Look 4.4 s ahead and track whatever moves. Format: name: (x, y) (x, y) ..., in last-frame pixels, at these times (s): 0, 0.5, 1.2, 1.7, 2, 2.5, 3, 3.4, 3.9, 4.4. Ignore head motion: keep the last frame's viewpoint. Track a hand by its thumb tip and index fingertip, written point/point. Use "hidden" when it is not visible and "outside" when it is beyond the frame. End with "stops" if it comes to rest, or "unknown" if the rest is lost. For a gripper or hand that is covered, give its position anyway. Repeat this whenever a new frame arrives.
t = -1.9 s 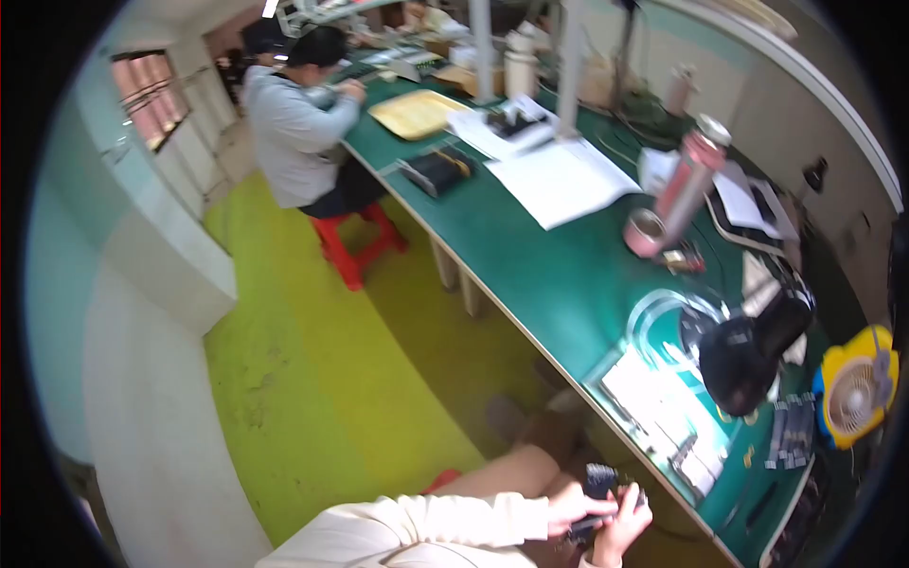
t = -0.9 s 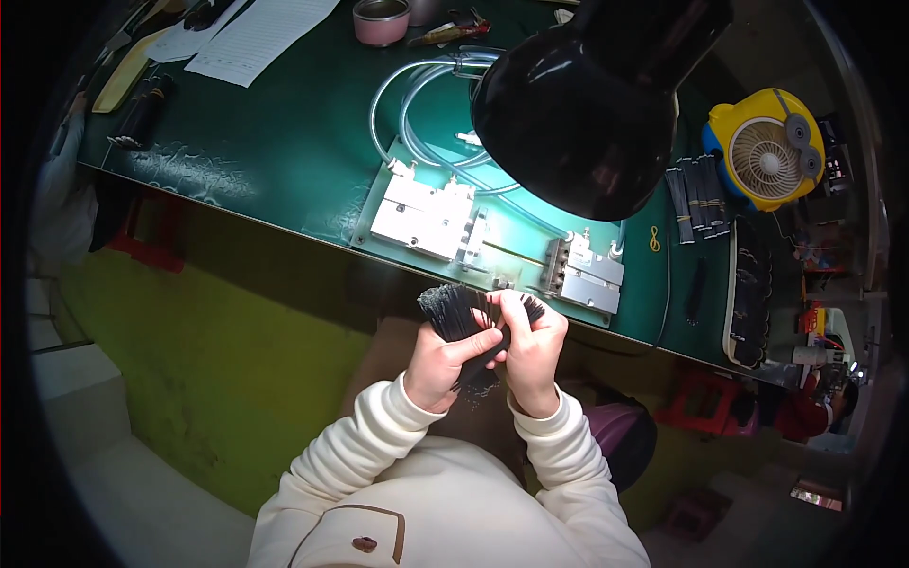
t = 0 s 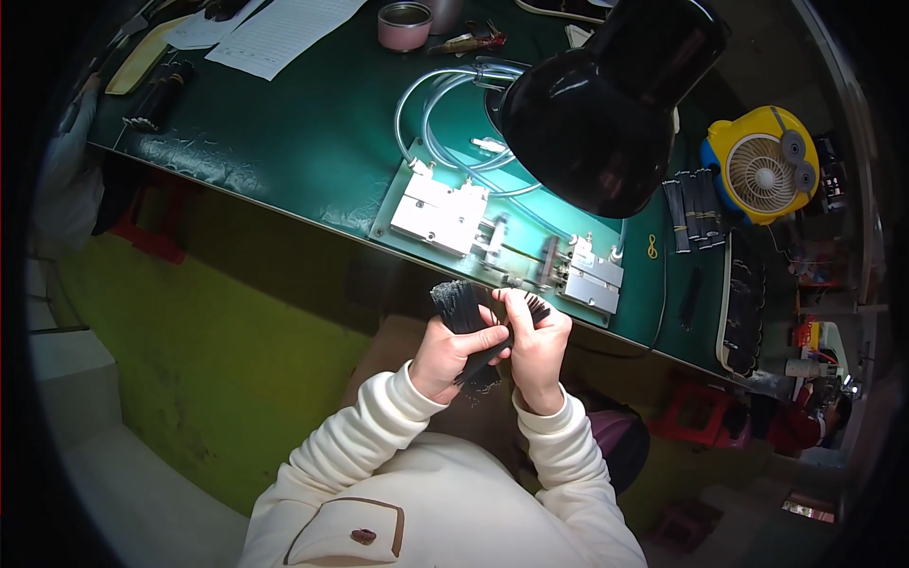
left hand: (502, 331)/(498, 330) (505, 328)/(501, 328) (504, 328)/(497, 325) (506, 331)/(499, 326) (502, 332)/(495, 328) (504, 330)/(496, 323) (501, 332)/(496, 325) (487, 341)/(496, 324) stops
right hand: (513, 292)/(497, 299) (517, 291)/(501, 298) (517, 289)/(501, 294) (517, 288)/(500, 297) (511, 294)/(495, 301) (513, 288)/(496, 293) (514, 285)/(495, 301) (513, 298)/(502, 323) (505, 304)/(495, 306) (507, 298)/(497, 305)

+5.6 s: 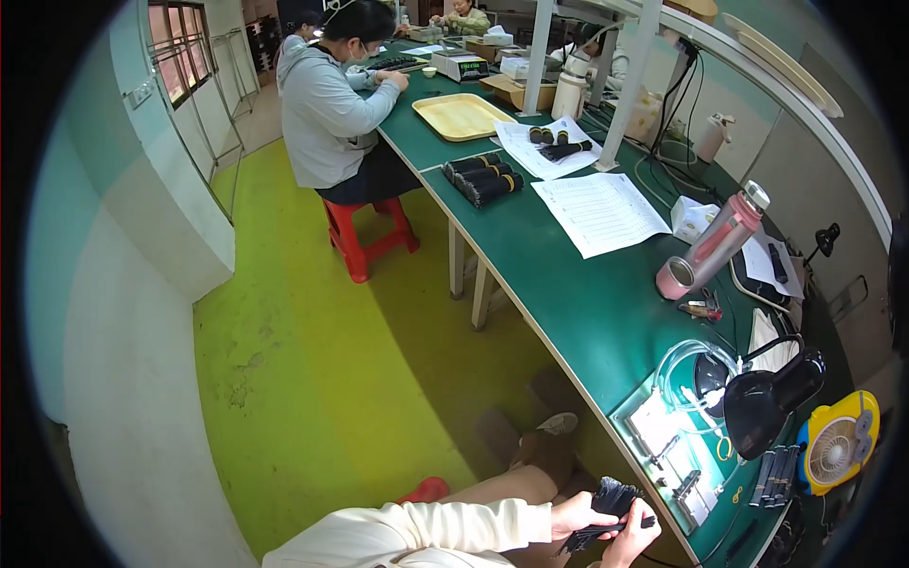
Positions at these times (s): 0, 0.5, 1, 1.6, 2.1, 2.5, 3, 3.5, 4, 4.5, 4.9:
bundle of black wires: (606, 510) (605, 511) (605, 512) (604, 513) (610, 506) (618, 500) stops
left hand: (617, 517)/(622, 517) (615, 520)/(621, 520) (615, 522)/(621, 521) (614, 522)/(620, 521) (621, 516)/(629, 508) (628, 511)/(635, 500) stops
right hand: (638, 503)/(629, 506) (637, 504)/(629, 504) (636, 506)/(628, 506) (635, 503)/(627, 505) (642, 495)/(633, 495) (651, 490)/(640, 487) stops

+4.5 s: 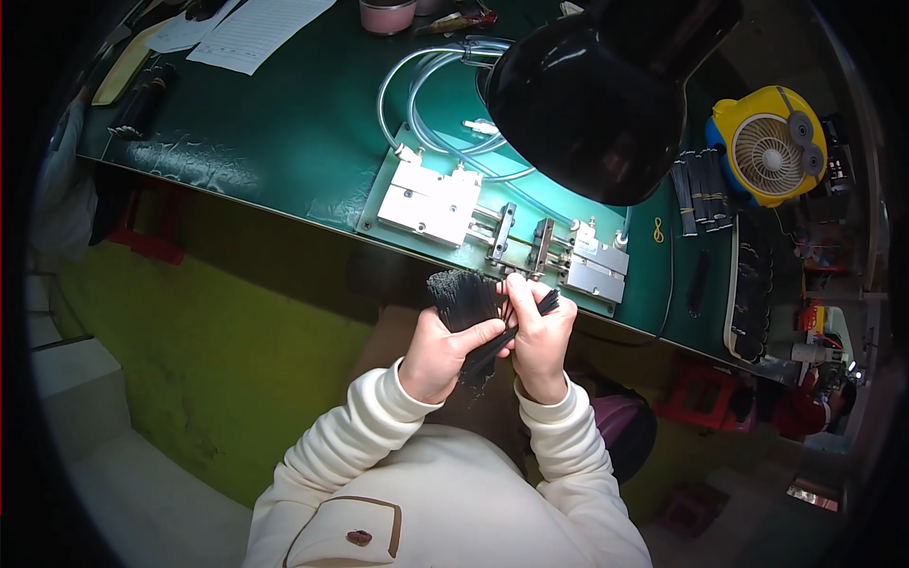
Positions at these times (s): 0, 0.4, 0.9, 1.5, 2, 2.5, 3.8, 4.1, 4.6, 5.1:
bundle of black wires: (473, 318) (468, 322) (470, 318) (495, 314) (494, 314) (471, 320) stops
right hand: (517, 276)/(499, 290) (514, 283)/(496, 291) (516, 279)/(501, 285) (530, 276)/(519, 293) (533, 281)/(521, 290) (513, 282)/(498, 285) (513, 287)/(495, 295) stops

